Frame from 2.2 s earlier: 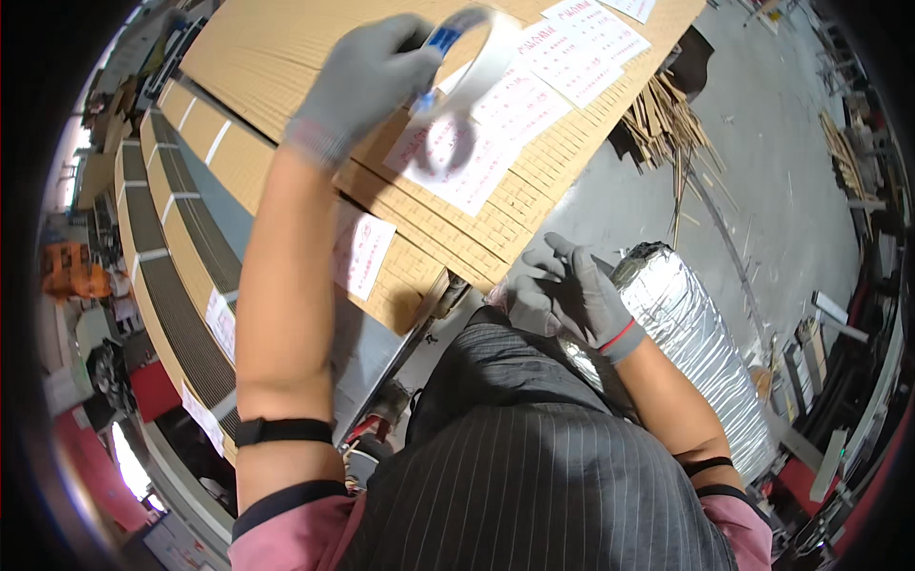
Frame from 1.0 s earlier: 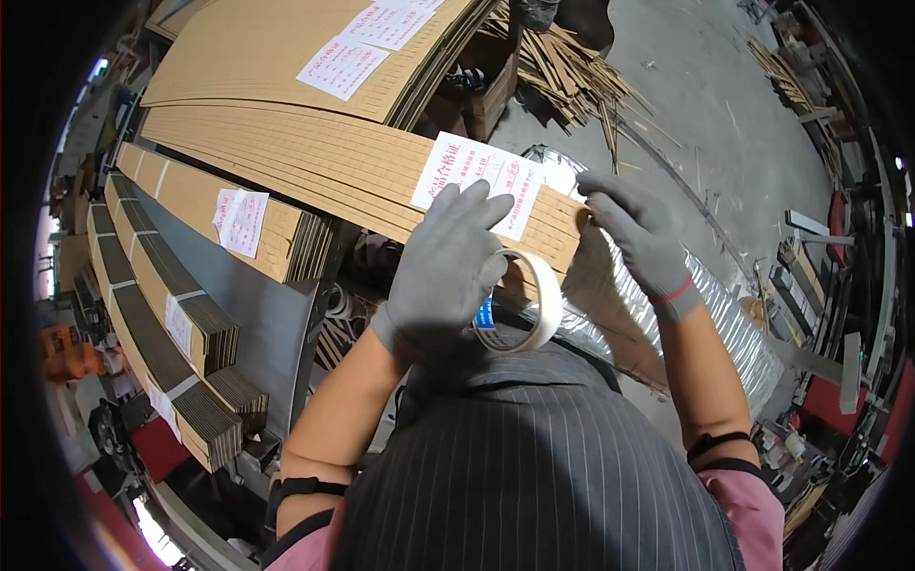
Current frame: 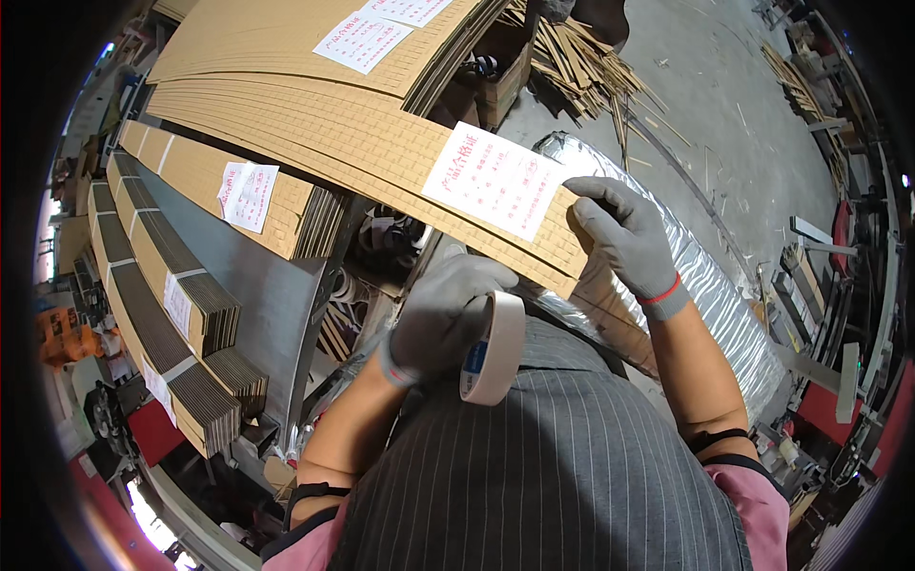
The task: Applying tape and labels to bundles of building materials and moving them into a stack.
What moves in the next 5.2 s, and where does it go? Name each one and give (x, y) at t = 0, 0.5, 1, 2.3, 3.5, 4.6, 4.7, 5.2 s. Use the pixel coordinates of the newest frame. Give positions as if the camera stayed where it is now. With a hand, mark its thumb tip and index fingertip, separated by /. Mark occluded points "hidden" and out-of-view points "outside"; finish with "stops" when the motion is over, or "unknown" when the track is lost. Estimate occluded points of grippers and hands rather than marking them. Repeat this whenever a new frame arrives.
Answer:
white tape roll with blue core: (492, 348) (516, 317) (556, 243) hidden hidden hidden hidden hidden
bundle of long brown cardboard strips: (350, 143) (329, 142) (329, 142) (318, 157) (366, 145) (325, 146) stops
white paper label with red print: (496, 180) (475, 171) (475, 171) (491, 189) (495, 194) (479, 189) (478, 194) (497, 175)
left hand: (494, 300)/(501, 287) (493, 283)/(479, 302) (444, 343)/(434, 342) (483, 243)/(484, 231) (475, 247)/(469, 225) (457, 238)/(468, 239) (465, 242)/(474, 236) (466, 234)/(470, 215)
right hand: (579, 205)/(567, 191) (604, 312)/(536, 258) (583, 200)/(572, 191) (466, 252)/(471, 135) (621, 247)/(586, 219) (470, 252)/(470, 150) (460, 238)/(460, 152) (463, 236)/(422, 175)

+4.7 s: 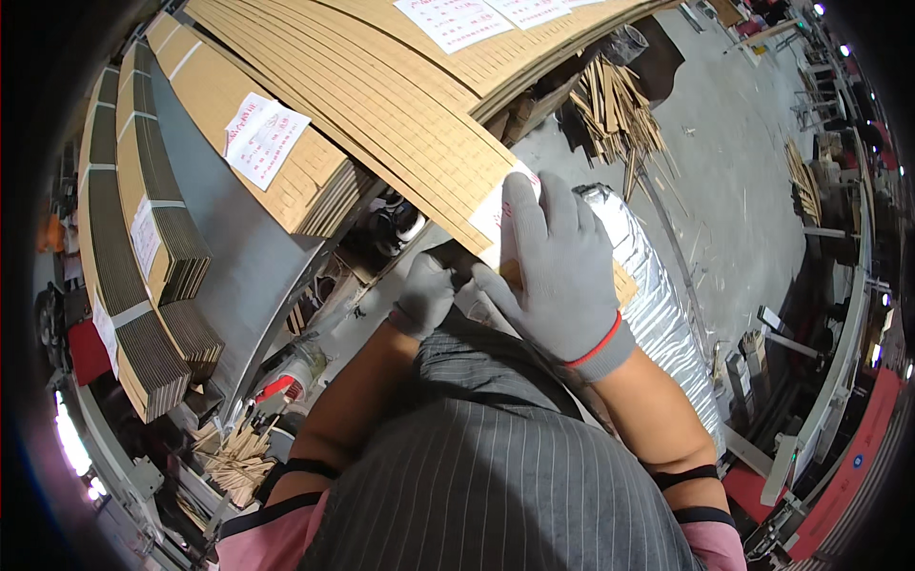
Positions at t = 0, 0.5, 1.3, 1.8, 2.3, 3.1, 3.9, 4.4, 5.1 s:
white tape roll with blue core: hidden hidden (493, 265) (562, 215) (606, 152) (603, 287) (608, 297) (580, 226) (523, 255)
bundle of long brown cardboard strips: (386, 114) (381, 117) (397, 129) (376, 106) (425, 175) (445, 196) (397, 129) (426, 145) (426, 145)
white paper label with red print: (499, 214) (518, 199) (515, 198) (585, 289) (644, 379) hidden hidden hidden (634, 371)
left hand: (475, 261)/(485, 258) (483, 257)/(489, 236) (491, 304)/(446, 290) (543, 267)/(545, 193) (600, 340)/(635, 308) (427, 255)/(399, 215) (273, 49)/(260, 51) (526, 305)/(482, 297) (469, 256)/(481, 226)
right hand: (488, 266)/(524, 179) (489, 263)/(471, 187) (491, 267)/(517, 186) (614, 210)/(613, 196) (622, 170)/(621, 166) (576, 357)/(597, 314) (582, 363)/(601, 324) (590, 302)/(576, 276) (523, 176)/(534, 128)

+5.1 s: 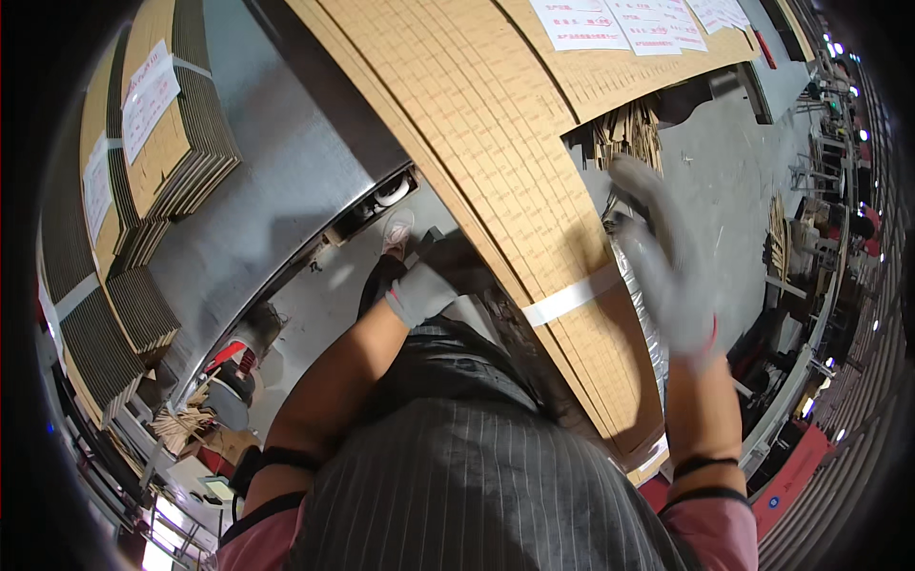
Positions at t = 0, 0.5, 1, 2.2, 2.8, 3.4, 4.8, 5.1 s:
white tape roll with blue core: (578, 311) (539, 318) hidden (545, 316) (634, 269) (734, 208) (475, 352) (664, 262)
bundle of long brown cardboard strips: (515, 200) (452, 90) (518, 139) (486, 113) (564, 295) (564, 295) (552, 289) (594, 379)
left hand: (492, 275)/(506, 238) (650, 301)/(606, 269) (550, 282)/(632, 238) (553, 363)/(539, 300) (576, 290)/(624, 263) (428, 400)/(422, 410) (445, 392)/(414, 366) (626, 335)/(597, 284)
right hand: (603, 234)/(617, 172) (559, 302)/(562, 272) (618, 236)/(632, 246) (550, 282)/(580, 254) (623, 232)/(637, 238) (727, 280)/(727, 263) (512, 330)/(560, 238) (690, 255)/(675, 224)

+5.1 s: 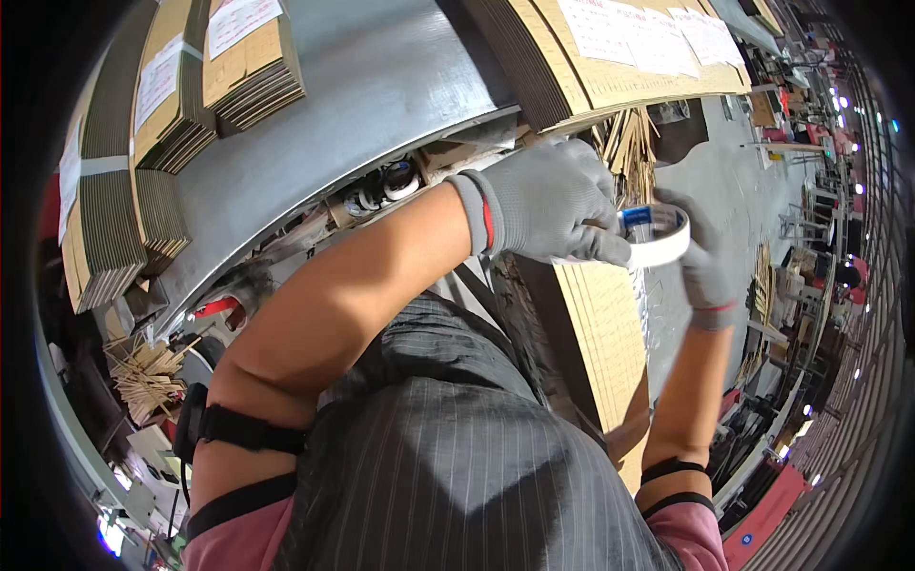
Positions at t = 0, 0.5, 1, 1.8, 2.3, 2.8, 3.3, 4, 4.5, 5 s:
white tape roll with blue core: (650, 236) (677, 159) (630, 21) stops
bundle of long brown cardboard strips: (593, 321) (558, 329) (558, 389) (441, 510) (455, 485) (548, 477) outside (496, 140) outside outside
white paper label with red print: hidden hidden (660, 507) hidden hidden hidden hidden (633, 529) outside outside
left hand: (623, 272)/(594, 239) (538, 290)/(523, 259) (539, 334)/(531, 289) (429, 534)/(461, 434) (405, 492)/(435, 436) (462, 450)/(474, 436) outside/(558, 544) (360, 39)/(408, 29) (425, 14)/(406, 3) outside
right hand: (673, 219)/(659, 202) (649, 163)/(665, 181) (551, 490)/(533, 466) unknown

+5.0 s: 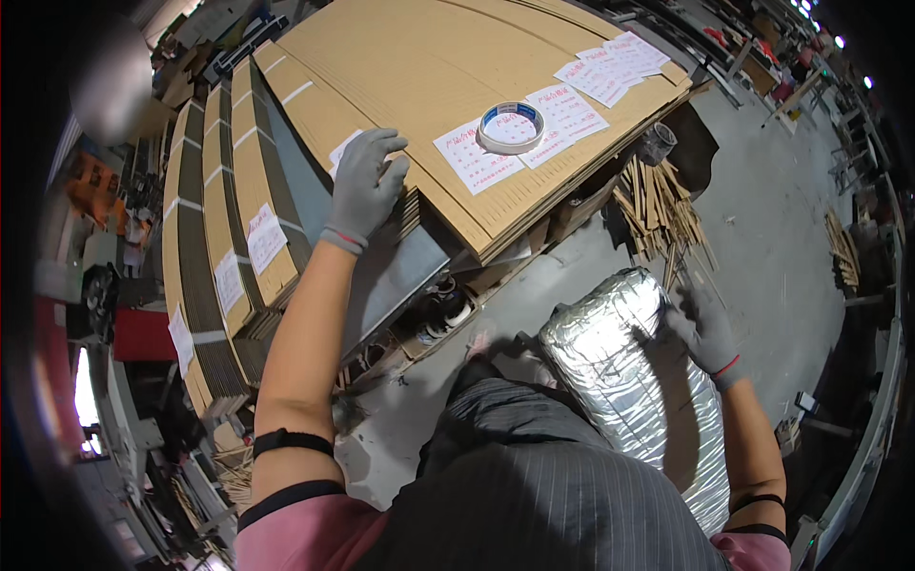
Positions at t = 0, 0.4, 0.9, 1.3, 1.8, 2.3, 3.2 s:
white tape roll with blue core: (510, 128) (510, 128) (510, 128) (510, 128) (466, 163) (440, 241) (568, 374)
white paper label with red print: (346, 151) (373, 158) stops
bundle of long brown cardboard strips: (386, 121) (386, 121) (386, 121) (386, 121) (386, 121) (395, 129) (470, 192)
white paper label with red print: (476, 156) (476, 156) (476, 156) (476, 156) (476, 156) (466, 166) (580, 276)
left hand: (404, 162)/(399, 143) (432, 126)/(436, 109) (444, 119)/(447, 108) (446, 108)/(443, 103) (484, 126)/(482, 133) (451, 210)/(447, 205) (569, 338)/(565, 326)
right hand: (667, 322)/(681, 298) (499, 251)/(542, 202) (488, 248)/(524, 200) (477, 256)/(512, 209) (570, 248)/(562, 251) (558, 229)/(505, 218) (586, 370)/(648, 314)

